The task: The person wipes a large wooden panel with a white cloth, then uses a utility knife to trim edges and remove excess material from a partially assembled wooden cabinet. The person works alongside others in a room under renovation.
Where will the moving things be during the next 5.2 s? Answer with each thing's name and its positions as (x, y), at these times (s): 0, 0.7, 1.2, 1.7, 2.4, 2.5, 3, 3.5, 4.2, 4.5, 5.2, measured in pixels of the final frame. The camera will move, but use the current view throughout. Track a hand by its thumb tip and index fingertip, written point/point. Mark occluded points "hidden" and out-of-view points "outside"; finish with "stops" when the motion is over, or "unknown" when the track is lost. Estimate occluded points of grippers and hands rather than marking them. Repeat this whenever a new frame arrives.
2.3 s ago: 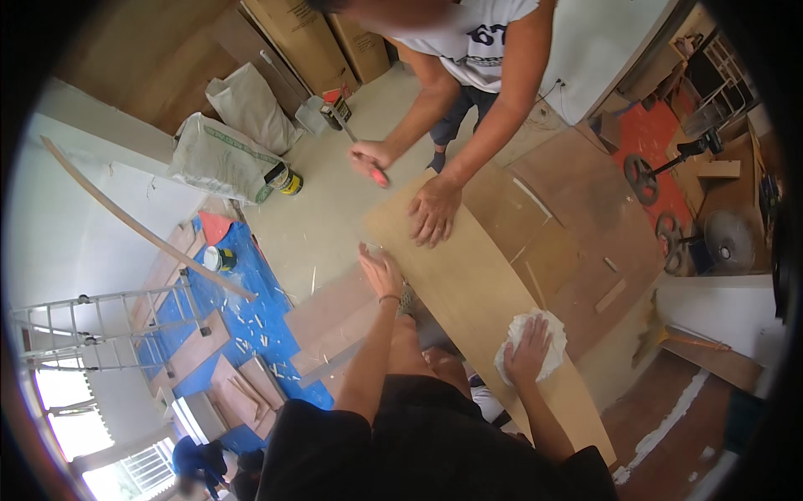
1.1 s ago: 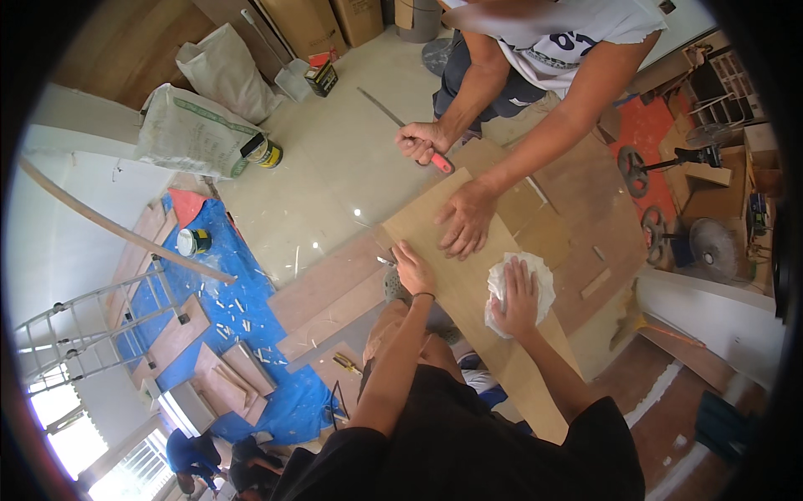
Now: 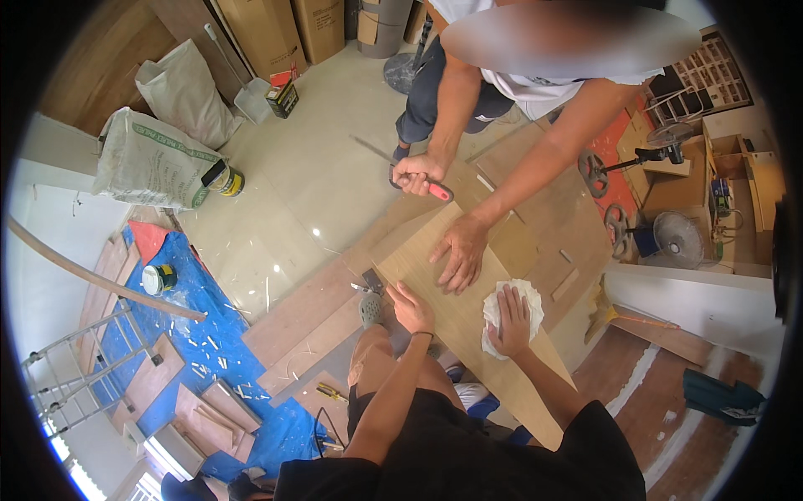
white cloth: hidden (508, 315) (497, 309) (466, 271) (433, 292) (431, 288) (443, 259) (413, 259) (432, 309) (412, 280) (411, 266)
left hand: (399, 282)/(393, 280) (429, 238)/(409, 223) (445, 189)/(422, 186) (441, 205)/(436, 202) (435, 234)/(453, 237) (435, 229)/(450, 235) (426, 224)/(449, 230) (461, 251)/(457, 249) (460, 251)/(456, 244) (486, 281)/(507, 283) (494, 278)/(509, 283)

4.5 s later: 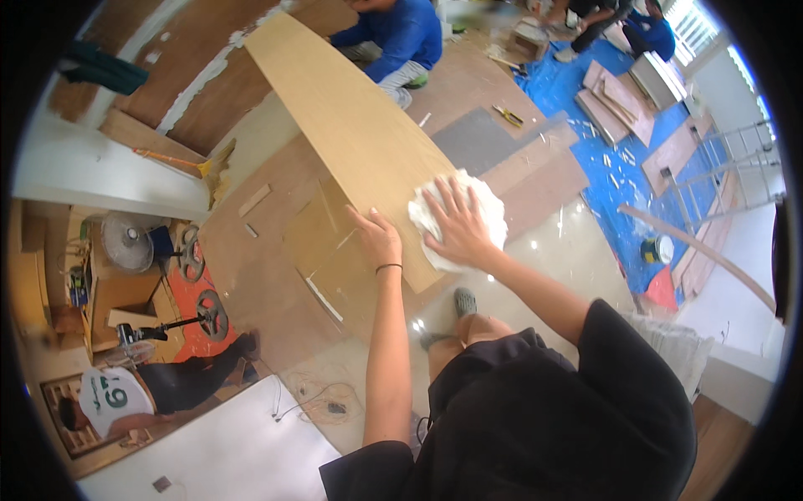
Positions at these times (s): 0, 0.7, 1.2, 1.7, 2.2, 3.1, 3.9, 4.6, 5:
white cloth: (458, 220) (459, 235) (451, 241) (409, 195) (364, 150) (315, 84) (292, 59) (274, 42) (273, 39)
left hand: (373, 211)/(346, 206) (366, 213)/(346, 206) (336, 131)/(342, 156) (363, 151)/(368, 174) (317, 110)/(318, 121) (266, 52)/(268, 53) (268, 58)/(273, 61) stops
right hand: (426, 232)/(428, 189) (430, 253)/(430, 210) (424, 258)/(428, 215) (391, 190)/(402, 173) (343, 152)/(356, 135) (301, 95)/(313, 80) (279, 73)/(289, 60) (266, 51)/(271, 41) (265, 43)/(272, 34)

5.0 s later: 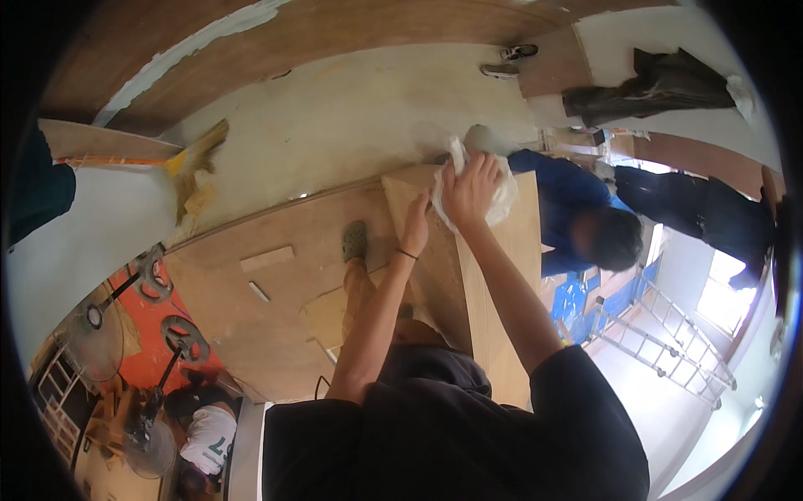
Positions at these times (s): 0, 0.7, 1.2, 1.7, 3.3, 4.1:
white cloth: (476, 189) (492, 215) (494, 209) (465, 214) (488, 422) (485, 429)
left hand: (422, 186)/(439, 187) (448, 188)/(450, 196) (445, 178)/(443, 187) (431, 179)/(425, 189) (505, 351)/(519, 340) (522, 346)/(518, 334)
right hand: (449, 162)/(469, 152) (464, 202)/(477, 173) (469, 205)/(480, 177) (434, 222)/(449, 188) (497, 410)/(503, 416) (497, 418)/(499, 425)

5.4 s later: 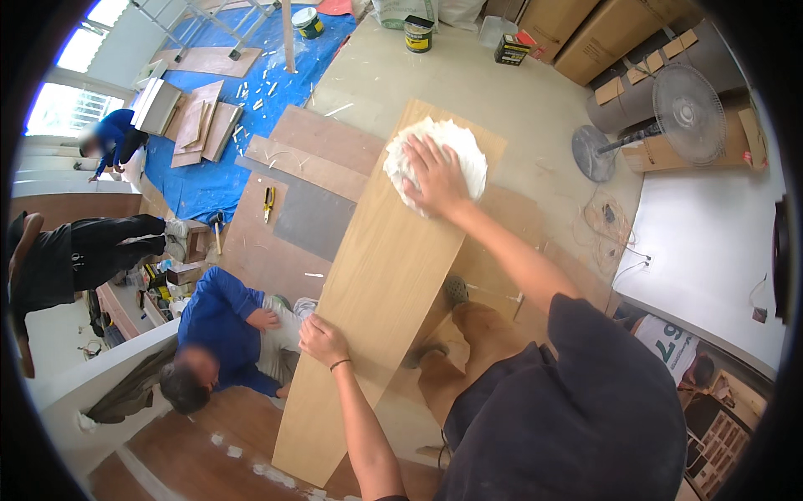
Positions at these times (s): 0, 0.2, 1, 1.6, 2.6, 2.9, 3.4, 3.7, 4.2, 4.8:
white cloth: (435, 165) (466, 140) (409, 216) (318, 390) (319, 425) (369, 319) (460, 167) (479, 134) (406, 275) (328, 448)
left hand: (313, 315)/(317, 318) (318, 314)/(320, 315) (315, 335)/(305, 335) (310, 453)/(315, 453) (313, 457)/(314, 455) (311, 465)/(314, 462) (319, 441)/(307, 448) (323, 437)/(312, 446) (327, 428)/(314, 439) (317, 462)/(319, 459)
right hand: (406, 172)/(410, 139) (432, 144)/(442, 114) (400, 234)/(380, 207) (342, 398)/(309, 396) (333, 435)/(308, 430) (367, 332)/(341, 314) (433, 185)/(427, 151) (454, 144)/(453, 112) (397, 293)/(375, 267) (337, 465)/(314, 460)

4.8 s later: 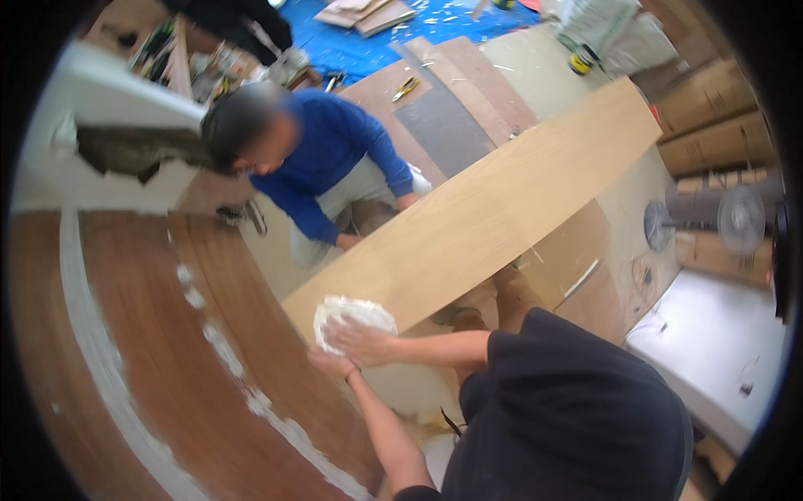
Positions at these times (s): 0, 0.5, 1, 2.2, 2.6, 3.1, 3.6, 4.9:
white cloth: (355, 328) (516, 209) (624, 132) (462, 197) (358, 260) (343, 296) (479, 250) (608, 243)
left hand: (311, 348)/(312, 347) (301, 348)/(295, 355) (347, 290)/(327, 299) (360, 321)/(341, 332) (346, 344)/(349, 337) (350, 340)/(352, 332) (332, 352)/(337, 345) (378, 247)/(357, 232)
right hand: (349, 357)/(326, 335) (502, 221)/(503, 187) (615, 122)/(622, 107) (455, 235)/(429, 205) (357, 302)/(324, 282) (333, 332)/(307, 316) (464, 281)/(445, 258) (608, 230)/(600, 230)

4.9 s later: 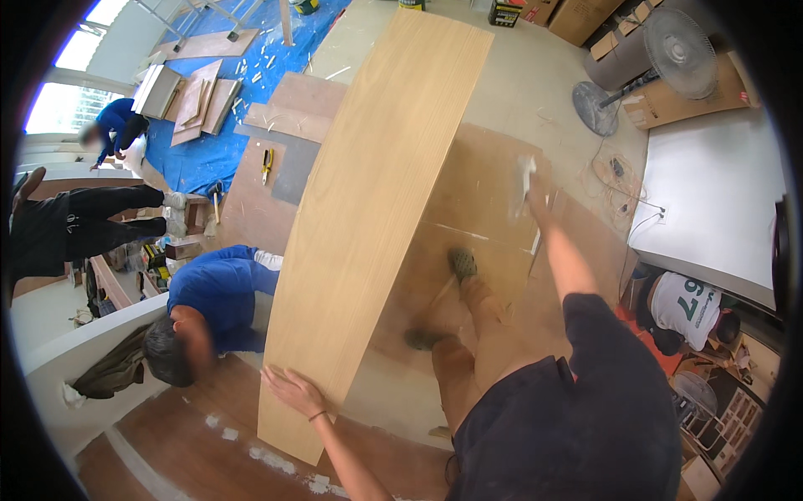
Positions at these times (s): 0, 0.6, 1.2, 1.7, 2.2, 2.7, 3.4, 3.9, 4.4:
white cloth: (527, 183) (445, 226) stops
left hand: (275, 380)/(256, 376) (260, 364)/(257, 362) (291, 449)/(287, 456) (285, 439)/(292, 431) (288, 434)/(293, 427) (290, 432)/(294, 427) (294, 427)/(295, 427) (293, 429)/(293, 426) (273, 425)/(278, 422)
right hand: (515, 175)/(509, 177) (447, 267)/(445, 259) (515, 303)/(516, 285) (473, 346)/(472, 331) (489, 357)/(492, 344) (482, 363)/(484, 352) stops

